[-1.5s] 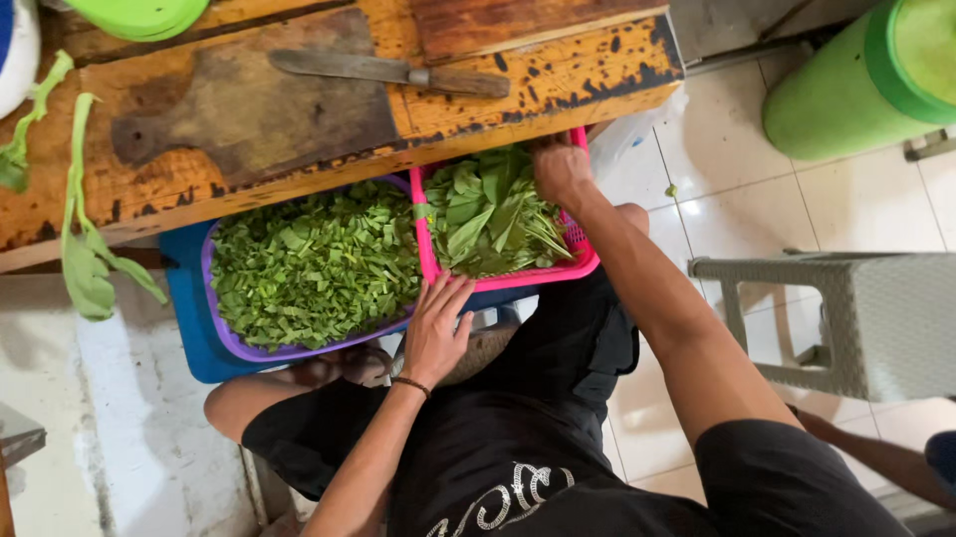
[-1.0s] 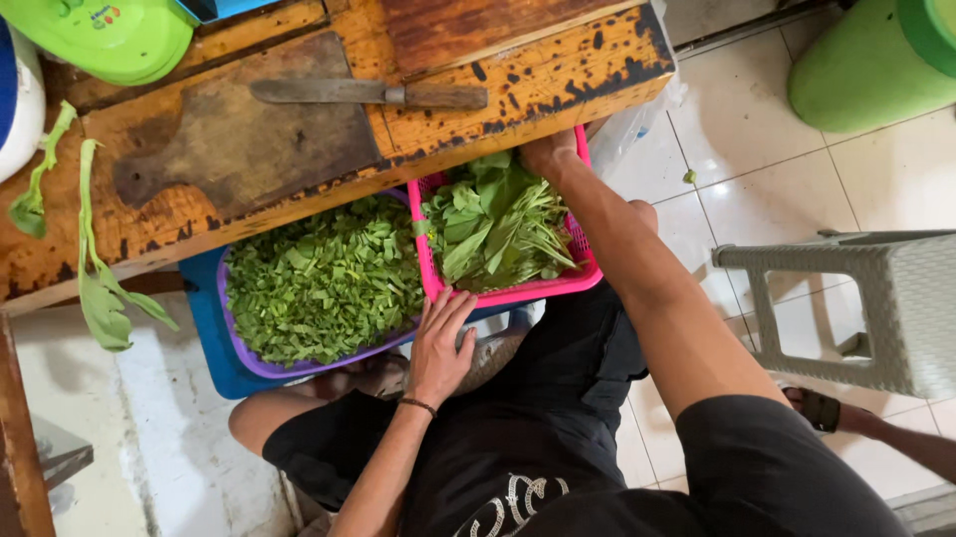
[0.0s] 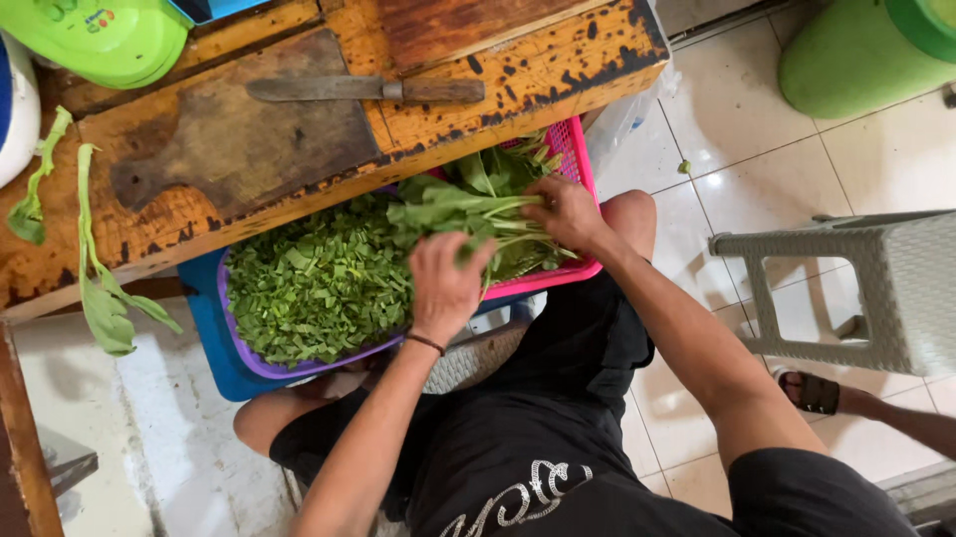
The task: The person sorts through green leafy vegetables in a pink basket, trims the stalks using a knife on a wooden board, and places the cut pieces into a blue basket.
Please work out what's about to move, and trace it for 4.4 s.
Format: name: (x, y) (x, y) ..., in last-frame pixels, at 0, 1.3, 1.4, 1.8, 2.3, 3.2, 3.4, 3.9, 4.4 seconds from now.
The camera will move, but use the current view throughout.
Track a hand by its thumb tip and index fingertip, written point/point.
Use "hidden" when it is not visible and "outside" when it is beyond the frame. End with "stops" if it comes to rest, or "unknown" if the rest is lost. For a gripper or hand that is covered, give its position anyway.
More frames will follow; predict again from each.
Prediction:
bunch of leafy greens: (460, 213) (465, 195) (463, 188) (444, 196) (418, 159) (400, 165) (438, 171) (444, 174) (438, 186)
left hand: (469, 256)/(484, 236) (493, 187)/(505, 154) (490, 171)/(498, 147) (461, 170)/(472, 154) (413, 131)/(435, 122) (385, 100)/(419, 107) (416, 111)/(435, 88) (427, 114)/(441, 92) (433, 123)/(425, 107)
right hand: (523, 212)/(523, 193) (500, 181)/(504, 149) (492, 193)/(507, 149) (478, 176)/(487, 158) (498, 168)/(498, 156) (450, 155)/(454, 117) (433, 126)/(442, 85) (475, 141)/(491, 107) (457, 140)/(464, 107)

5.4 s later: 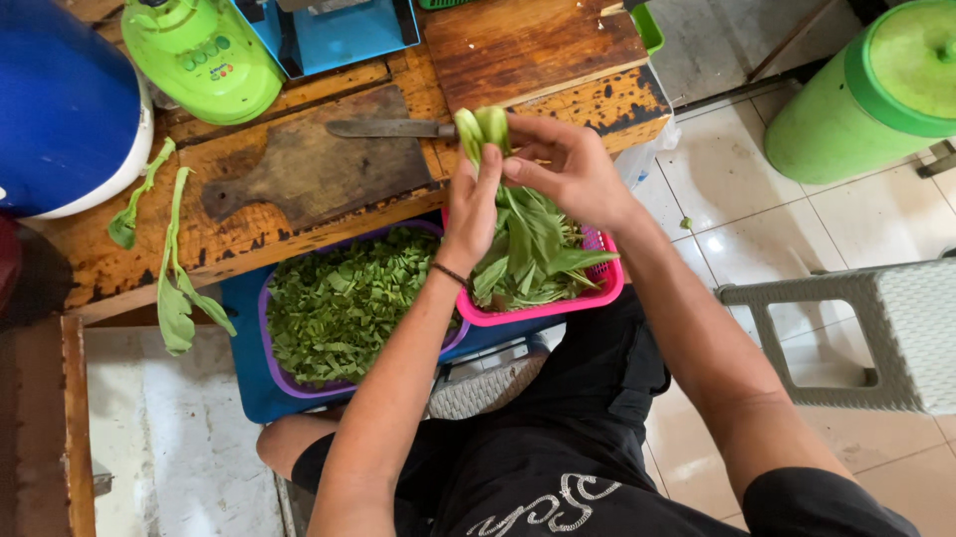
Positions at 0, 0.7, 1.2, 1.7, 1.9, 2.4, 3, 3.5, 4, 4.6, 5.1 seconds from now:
knife with wooden handle: (424, 128) (424, 128) (424, 128) (424, 128) (424, 128) (423, 130) (634, 107) (673, 61) (652, 63) (641, 60) (648, 74)
bunch of leafy greens: (508, 201) (474, 204) (481, 202) (476, 213) (472, 210) (393, 206) (499, 40) (543, 50) (536, 46) stops
left hand: (502, 142)/(496, 103) (467, 145)/(473, 130) (512, 174)/(491, 147) (448, 165)/(465, 125) (439, 156)/(473, 116) (390, 161)/(402, 140) (578, 41)/(569, 1) (627, 44)/(613, 0) (606, 39)/(608, 31) (611, 37)/(612, 29) (615, 36)/(610, 25)
right hand: (504, 167)/(502, 119) (626, 243)/(624, 241) (504, 150)/(514, 131) (461, 172)/(480, 172) (445, 156)/(468, 155) (452, 147)/(450, 115) (646, 136)/(643, 123) (671, 94)/(682, 63) (654, 96)/(662, 69) (644, 82)/(648, 58) (655, 100)/(657, 75)

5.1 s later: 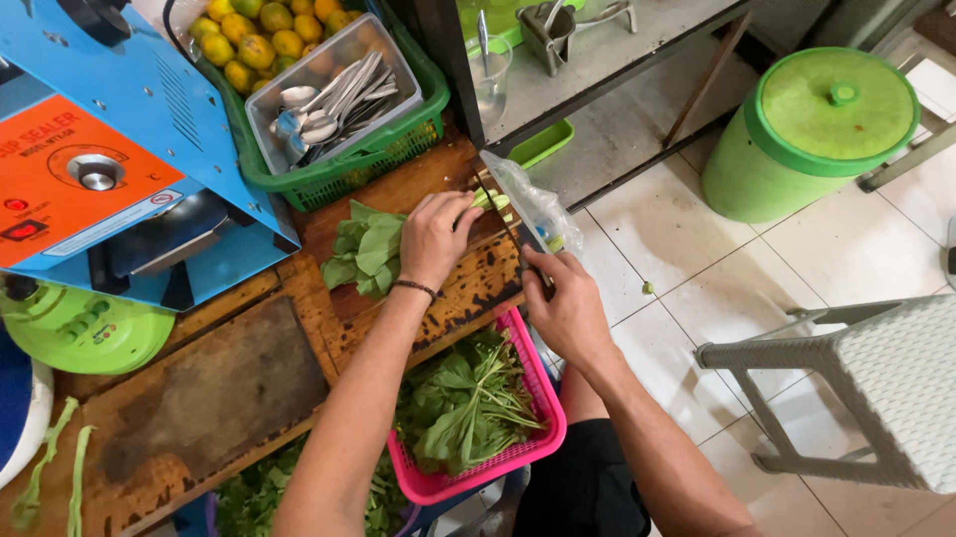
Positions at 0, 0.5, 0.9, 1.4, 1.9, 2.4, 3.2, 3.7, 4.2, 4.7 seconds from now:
knife with wooden handle: (517, 246) (538, 274) (546, 278) (471, 324) (220, 477) (206, 500) (164, 517) outside outside outside
bunch of leafy greens: (406, 234) (399, 237) (399, 235) (239, 336) (159, 469) (168, 472) (146, 494) (138, 493) (137, 500) (131, 507)
left hand: (480, 211)/(474, 200) (467, 220)/(467, 193) (464, 219)/(468, 199) (306, 298)/(311, 279) (226, 421)/(205, 423) (217, 427)/(220, 421) (203, 442)/(191, 450) (196, 451)/(195, 446) (194, 456)/(177, 464) (181, 467)/(179, 469)
right hand: (526, 275)/(523, 250) (557, 313)/(553, 290) (564, 312)/(563, 287) (504, 359)/(500, 329) (278, 484)/(256, 465) (256, 497)/(241, 478) (224, 508)/(208, 490) outside/(258, 527) (223, 521)/(206, 504) (234, 535)/(225, 516)

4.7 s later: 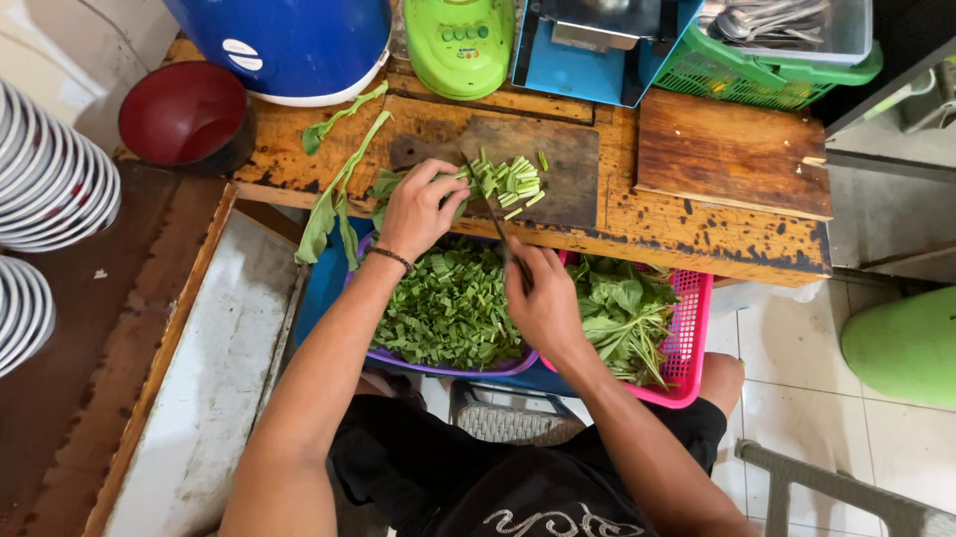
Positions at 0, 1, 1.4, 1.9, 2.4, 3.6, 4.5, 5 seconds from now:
knife with wooden handle: (500, 231) (592, 157) (586, 165) (586, 165) (586, 165) (601, 160) (525, 188) (568, 262)
bunch of leafy greens: (414, 191) (415, 193) (403, 195) (390, 207) (382, 213) (471, 170) (475, 182) (495, 174)
chopped green stalk pieces: (514, 182) (514, 182) (476, 183) (480, 242) (447, 281) (473, 282) stops
left hand: (463, 192)/(461, 193) (456, 194)/(453, 176) (426, 188)/(410, 167) (409, 195)/(391, 180) (400, 205)/(377, 183) (507, 171)/(500, 158) (503, 179)/(497, 181) (495, 175)/(499, 174)
right hand: (509, 265)/(509, 247) (584, 180)/(600, 164) (444, 212)/(456, 160) (435, 243)/(455, 242) (409, 314)/(422, 284) (602, 205)/(612, 177) (534, 223)/(531, 195) (588, 325)/(581, 293)

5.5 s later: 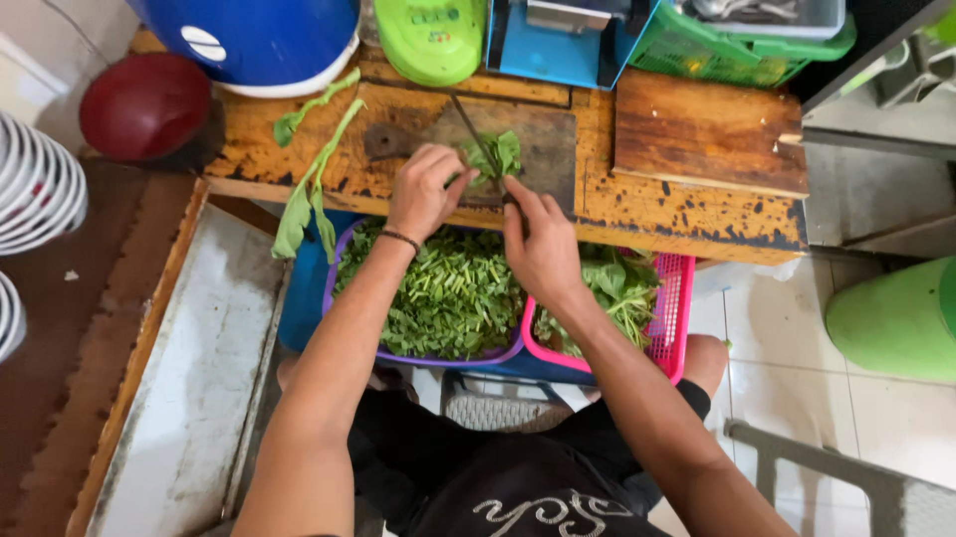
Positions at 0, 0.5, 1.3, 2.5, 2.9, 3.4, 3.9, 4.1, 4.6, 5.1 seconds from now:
knife with wooden handle: (496, 172) (525, 241) (505, 218) (538, 261) (486, 182) (534, 255) (486, 199) (519, 263) (485, 182) (525, 258)
bunch of leafy greens: (471, 164) (477, 164) (478, 163) (478, 163) (485, 163) stops
left hand: (472, 173)/(462, 177) (465, 171)/(464, 171) (463, 173)/(460, 172) (457, 176)/(454, 176) stops
right hand: (507, 208)/(504, 180) (537, 297)/(533, 265) (518, 266)/(514, 237) (563, 329)/(555, 298) (496, 220)/(491, 194) (563, 320)/(556, 292) (498, 239)/(494, 212) (535, 313)/(527, 285) (501, 225)/(496, 197) (551, 315)/(544, 287)

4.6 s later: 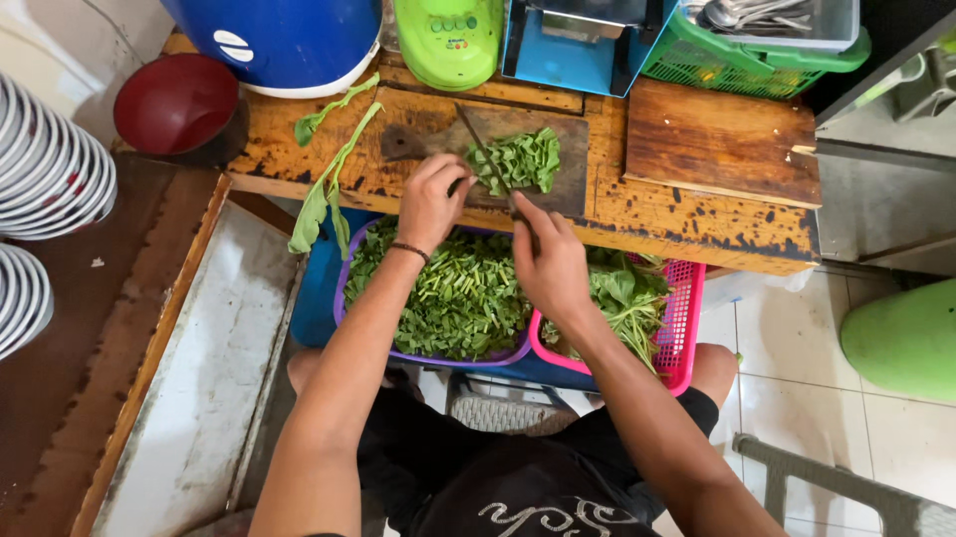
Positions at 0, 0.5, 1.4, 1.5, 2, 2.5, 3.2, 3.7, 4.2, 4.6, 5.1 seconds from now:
knife with wooden handle: (500, 182) (538, 260) (536, 255) (520, 226) (514, 247) (494, 209) (561, 262) (629, 244) (579, 222) (511, 293) (500, 328)
bunch of leafy greens: (505, 163) (505, 162) (509, 164) (510, 165) (510, 163) (509, 162) (512, 165) (542, 150) (522, 172) (384, 243) (373, 270)
left hand: (470, 178)/(468, 179) (467, 177)/(465, 175) (457, 177)/(464, 177) (462, 179)/(460, 174) (457, 180)/(459, 179) (460, 182)/(451, 171) (453, 166)/(465, 159) (567, 166)/(554, 140) (536, 176)/(527, 164) (400, 245)/(396, 243) (385, 266)/(369, 261)
right hand: (513, 226)/(510, 199) (560, 316)/(554, 289) (556, 306)/(549, 278) (541, 278)/(536, 248) (529, 297)/(522, 268) (514, 253)/(508, 225) (584, 312)/(579, 283) (642, 292)/(649, 268) (593, 258)/(595, 237) (526, 320)/(520, 298) (509, 350)/(502, 331)

